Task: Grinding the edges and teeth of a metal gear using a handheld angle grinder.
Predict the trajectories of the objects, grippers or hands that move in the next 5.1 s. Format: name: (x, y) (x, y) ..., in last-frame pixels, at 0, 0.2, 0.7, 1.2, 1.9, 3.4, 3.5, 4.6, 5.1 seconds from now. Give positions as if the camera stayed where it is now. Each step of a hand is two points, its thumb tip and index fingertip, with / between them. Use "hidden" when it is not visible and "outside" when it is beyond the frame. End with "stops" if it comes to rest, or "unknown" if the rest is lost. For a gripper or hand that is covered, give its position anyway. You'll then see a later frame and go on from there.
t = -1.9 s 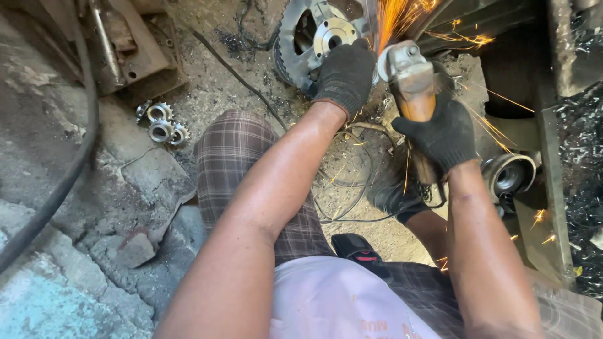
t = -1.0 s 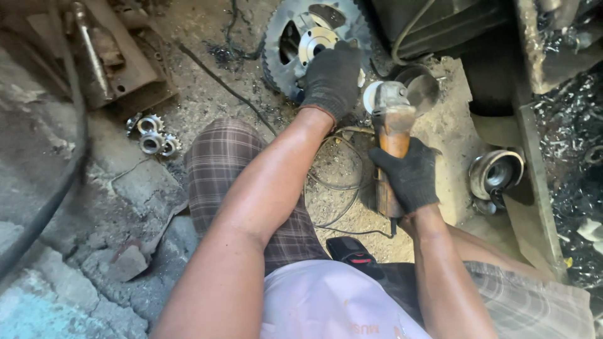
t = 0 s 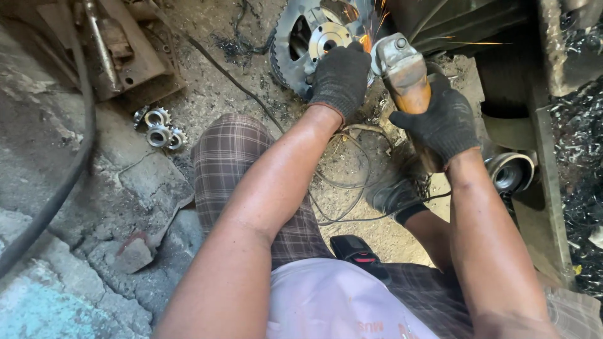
orange angle grinder: (413, 96) (413, 109) (393, 150) (392, 138) (409, 97) (396, 132) (403, 124) (458, 174) (466, 180)
small steel sprocket: (368, 73) (368, 73) (369, 74) (366, 69) (367, 72) (367, 73) (367, 74) (367, 79) (409, 30)
left hand: (351, 74)/(355, 63) (352, 71)/(353, 62) (355, 80)/(364, 57) (357, 77)/(364, 57) (352, 69)/(360, 62) (352, 76)/(359, 63) (354, 71)/(361, 63) (357, 89)/(370, 59) (424, 55)/(398, 2)
right hand: (393, 116)/(416, 86) (391, 124)/(408, 122) (372, 160)/(385, 161) (369, 149)/(391, 146) (389, 116)/(415, 94) (371, 143)/(391, 141) (379, 139)/(403, 133) (426, 189)/(442, 194) (435, 197)/(446, 199)

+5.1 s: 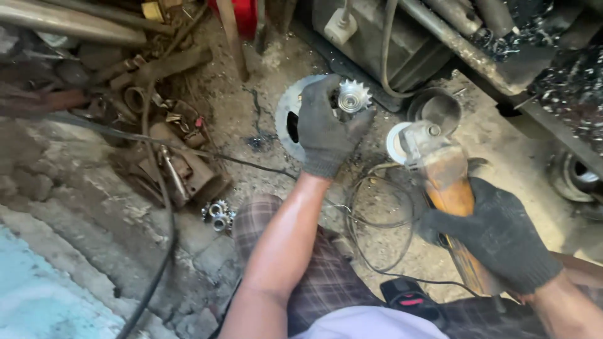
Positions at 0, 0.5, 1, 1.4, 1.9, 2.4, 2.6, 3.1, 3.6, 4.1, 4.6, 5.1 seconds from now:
orange angle grinder: (452, 198) (435, 197) (422, 186) (419, 184) (389, 168) (378, 160) (383, 159) (379, 156) (378, 154) (377, 150) (377, 152) (383, 156)
small steel sprocket: (352, 97) (340, 88) (337, 127) (336, 127) (347, 134) (349, 137) (350, 135) (349, 136) (349, 138) (348, 139) (351, 136) (352, 134)
left hand: (371, 109)/(336, 83) (335, 90)/(336, 84) (334, 121)/(331, 127) (341, 141)/(328, 125) (350, 141)/(339, 121) (341, 129)/(341, 124) (339, 126)/(342, 126) (340, 131)/(341, 129) (340, 131)/(342, 129) (335, 131)/(342, 131) (340, 128)/(343, 127) (342, 131)/(343, 129)
right hand: (425, 221)/(443, 220) (411, 221)/(425, 208) (401, 205)/(433, 196) (394, 205)/(421, 193) (363, 187)/(394, 174) (357, 180)/(389, 165) (358, 178)/(390, 165) (359, 174)/(389, 164) (359, 172)/(390, 160) (356, 168)/(386, 156) (356, 170)/(389, 159) (360, 173)/(395, 163)

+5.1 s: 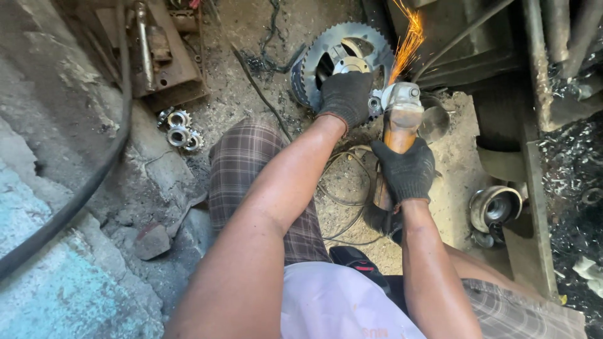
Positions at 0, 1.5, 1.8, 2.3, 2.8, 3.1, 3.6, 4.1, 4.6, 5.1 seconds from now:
orange angle grinder: (399, 137) (395, 138) (396, 140) (399, 133) (397, 131) (399, 129) (407, 146) (401, 139) (406, 148) (395, 143)
left hand: (368, 96)/(367, 94) (363, 91)/(365, 92) (363, 91)/(365, 93) (363, 91)/(367, 94) (362, 94)/(365, 92) (361, 97)/(364, 92) (362, 94)/(367, 92) (365, 91)/(370, 91) (369, 93)/(369, 87) (370, 113)/(365, 97)
right hand: (373, 145)/(401, 148) (369, 147)/(399, 147) (368, 147)/(398, 148) (371, 144)/(398, 144) (371, 140)/(400, 141) (372, 136)/(400, 138) (381, 150)/(403, 155) (373, 146)/(401, 146) (383, 155)/(409, 159) (370, 150)/(400, 150)

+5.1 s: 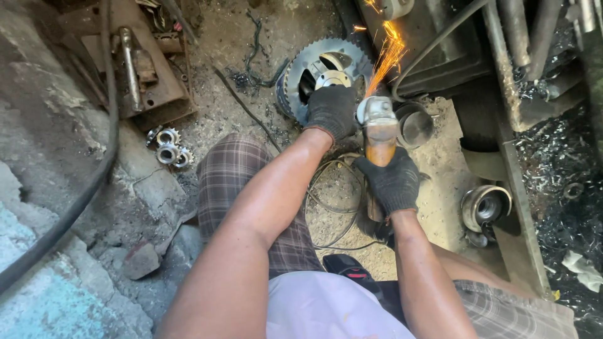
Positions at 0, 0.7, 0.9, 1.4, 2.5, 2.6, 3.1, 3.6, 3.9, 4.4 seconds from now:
orange angle grinder: (380, 150) (383, 148) (381, 149) (380, 145) (387, 155) (381, 152) (398, 158) (380, 149) (380, 152) (385, 147)
left hand: (354, 122)/(348, 107) (349, 119)/(346, 107) (352, 117)/(347, 108) (352, 116)/(347, 106) (351, 119)/(347, 106) (353, 120)/(348, 105) (352, 110)/(355, 100) (347, 106)/(347, 107) stops
right hand: (355, 158)/(385, 157) (358, 158)/(386, 157) (357, 158)/(385, 157) (356, 155)/(385, 155) (358, 161)/(388, 162) (355, 159)/(385, 159) (373, 164)/(399, 168) (358, 159)/(387, 158) (355, 161)/(385, 160) (360, 155)/(389, 155)

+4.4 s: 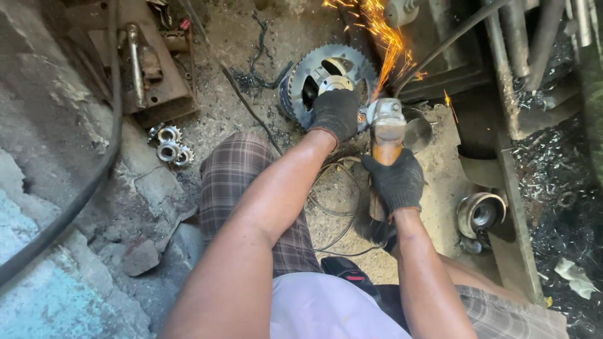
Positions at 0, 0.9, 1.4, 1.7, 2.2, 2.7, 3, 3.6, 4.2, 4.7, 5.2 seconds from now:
orange angle grinder: (386, 151) (383, 145) (401, 164) (388, 157) (381, 153) (383, 149) (384, 147) (392, 155) (388, 161) (383, 157) (388, 151)
left hand: (351, 110)/(348, 113) (357, 115)/(352, 110) (357, 114)/(358, 105) (347, 113)/(348, 112) (349, 109)/(347, 110) (351, 118)/(347, 113) (351, 112)/(346, 111) (350, 116)/(350, 113) (351, 114)/(350, 111) (353, 125)/(351, 114) (354, 125)/(351, 115)
right hand: (362, 157)/(389, 159) (353, 152)/(380, 152) (375, 167)/(398, 173) (364, 161)/(388, 164) (356, 161)/(384, 161) (357, 156)/(386, 158) (359, 153)/(388, 156) (367, 157)/(390, 161) (365, 166)/(390, 171) (356, 164)/(386, 165) (361, 156)/(388, 158)

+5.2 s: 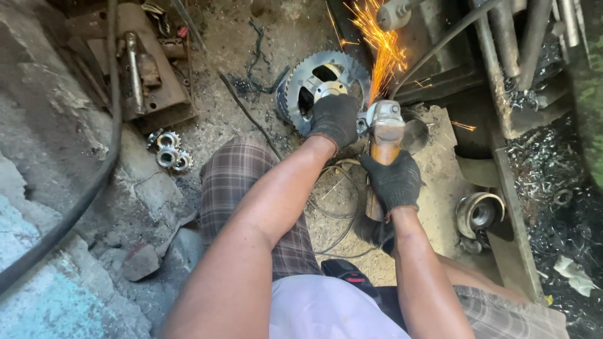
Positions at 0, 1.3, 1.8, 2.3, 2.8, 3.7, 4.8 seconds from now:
orange angle grinder: (384, 153) (392, 166) (382, 154) (377, 150) (387, 152) (394, 169) (391, 162)
left hand: (350, 128)/(348, 117) (350, 119)/(348, 113) (347, 115)/(344, 115) (350, 113)/(347, 114) (351, 115)/(348, 116) (355, 115)/(353, 105) (353, 117)/(352, 107)
right hand: (358, 158)/(385, 159) (365, 170)/(388, 174) (357, 160)/(384, 163) (351, 155)/(378, 157) (363, 155)/(385, 158) (366, 170)/(382, 177) (366, 164)/(381, 171)

